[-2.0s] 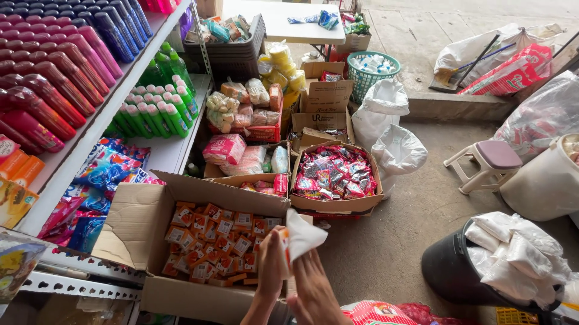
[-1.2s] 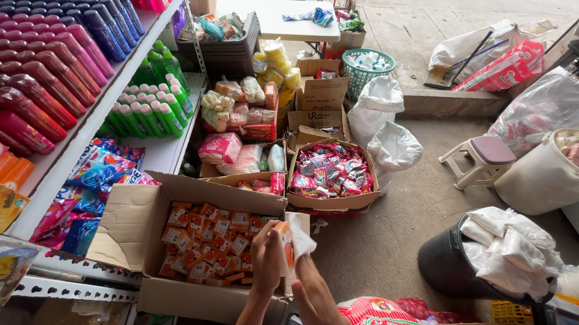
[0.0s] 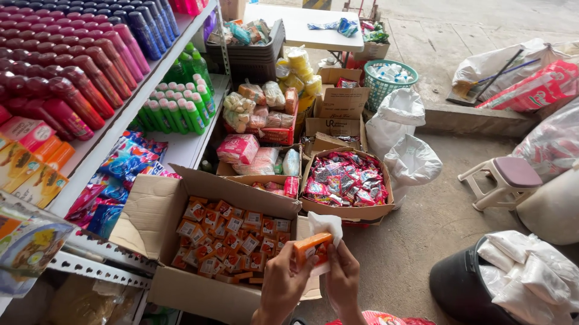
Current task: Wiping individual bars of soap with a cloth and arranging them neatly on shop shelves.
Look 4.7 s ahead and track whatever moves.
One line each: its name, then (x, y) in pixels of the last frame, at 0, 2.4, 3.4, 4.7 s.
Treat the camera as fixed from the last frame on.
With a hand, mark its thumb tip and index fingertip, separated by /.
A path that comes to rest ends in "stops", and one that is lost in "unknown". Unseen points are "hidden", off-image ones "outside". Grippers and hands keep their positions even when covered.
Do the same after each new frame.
white wiping cloth: (326, 229) (191, 295) outside outside
left hand: (315, 256)/(307, 252) outside (271, 253)/(264, 244) outside
right hand: (328, 250)/(321, 237) (210, 290)/(204, 286) outside outside

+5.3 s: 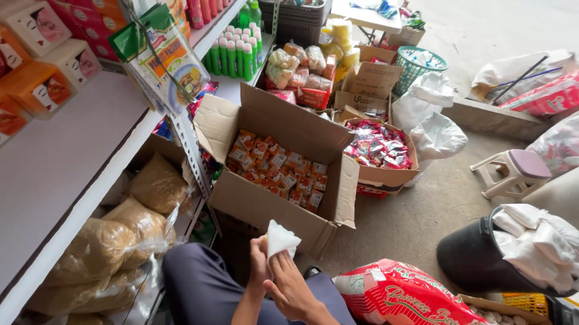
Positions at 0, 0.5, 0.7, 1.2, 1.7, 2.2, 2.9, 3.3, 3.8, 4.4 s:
white wiping cloth: (281, 240) (299, 213) (295, 229) (296, 222) (299, 214) (303, 212) (295, 242) (308, 246) (297, 249) (322, 230)
orange boxed soap bar: hidden hidden hidden (279, 226) hidden hidden (287, 219) (312, 223) (300, 221) (323, 242)
left hand: (260, 240)/(274, 234) (274, 230)/(288, 227) (271, 235)/(285, 237) (272, 218)/(292, 218) (273, 222)/(286, 222) (272, 209)/(294, 210) (282, 212)/(287, 211) (308, 220)/(313, 220) (298, 211)/(290, 192) (324, 242)/(323, 213)
right hand: (264, 280)/(265, 246) (283, 251)/(287, 221) (277, 271)/(278, 241) (282, 257)/(280, 233) (285, 253)/(284, 223) (287, 245)/(284, 219) (294, 238)/(287, 229) (324, 232)/(302, 235) (307, 243)/(288, 244) (322, 232)/(317, 218)

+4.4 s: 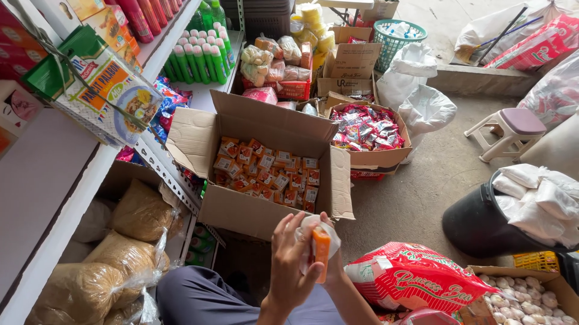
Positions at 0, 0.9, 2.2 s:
white wiping cloth: (318, 237) (317, 231) (301, 241)
orange boxed soap bar: (320, 252) (318, 254) (289, 246)
left hand: (319, 258)/(316, 221) (317, 253)/(304, 251) (293, 254)/(302, 245)
right hand: (319, 239)/(312, 225) (328, 230)/(322, 229) (308, 242)/(297, 233)

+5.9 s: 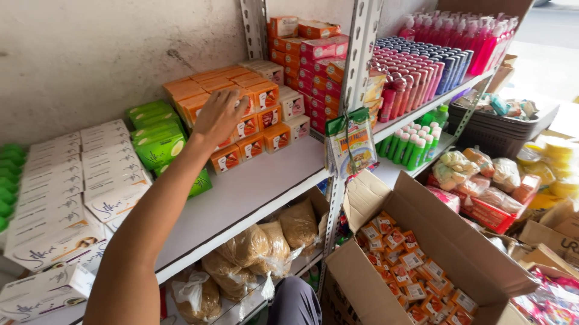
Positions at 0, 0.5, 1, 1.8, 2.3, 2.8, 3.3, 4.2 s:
orange boxed soap bar: hidden hidden hidden hidden hidden (427, 304) outside outside
left hand: (235, 108)/(242, 98) (341, 209)/(332, 195) (406, 291)/(395, 281) (448, 303)/(444, 296) (435, 308)/(443, 296) (416, 303)/(431, 301) outside/(433, 324) (405, 317)/outside

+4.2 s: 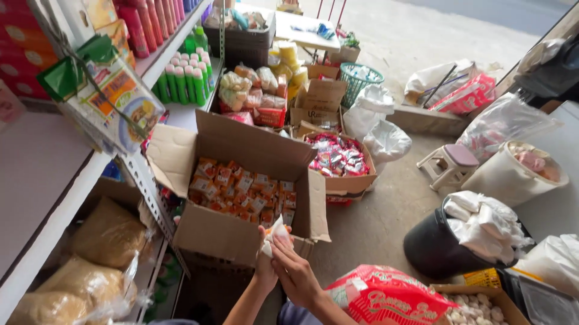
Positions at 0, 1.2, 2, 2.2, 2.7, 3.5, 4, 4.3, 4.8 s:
white wiping cloth: (276, 235) (295, 232) (297, 237) (293, 241) (288, 239) (296, 231) (297, 247) (302, 242) (286, 243)
orange boxed soap bar: (269, 235) (278, 243) (276, 246) (275, 242) (280, 233) (282, 250) (284, 246) (289, 245) (274, 244)
left hand: (260, 229)/(287, 231) (264, 236)/(284, 227) (261, 239)/(281, 228) (259, 239)/(282, 226) (259, 235)/(280, 225) (292, 254)/(285, 230) (276, 238)/(287, 242) (273, 238)/(287, 243) (277, 240)/(277, 241)
right hand: (275, 264)/(267, 247) (277, 262)/(283, 231) (281, 264)/(283, 234) (275, 276)/(276, 240) (270, 273)/(271, 240) (293, 254)/(286, 237) (301, 257)/(301, 236) (303, 251)/(301, 235) (284, 259)/(285, 242)

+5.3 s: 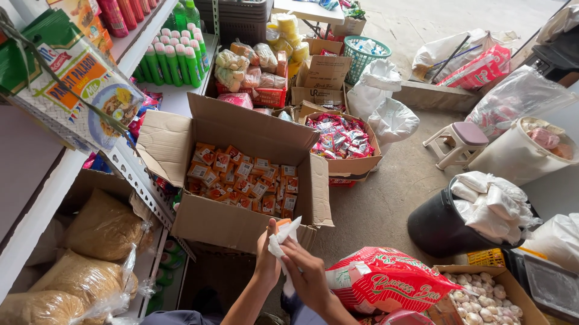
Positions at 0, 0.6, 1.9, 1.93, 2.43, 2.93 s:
white wiping cloth: (285, 238) (295, 233) (296, 247) (298, 247) (297, 243) (293, 246)
orange boxed soap bar: (282, 225) hidden (279, 239) (278, 240) hidden hidden
left hand: (268, 225)/(289, 226) (289, 242)/(301, 238) (266, 225)/(293, 230) (264, 225)/(292, 229) (284, 230)/(302, 235) (287, 229)/(303, 234)
right hand: (282, 259)/(275, 246) (293, 249)/(288, 235) (292, 254)/(291, 240) (294, 253)/(293, 240) (296, 263)/(295, 244) (292, 264)/(291, 237)

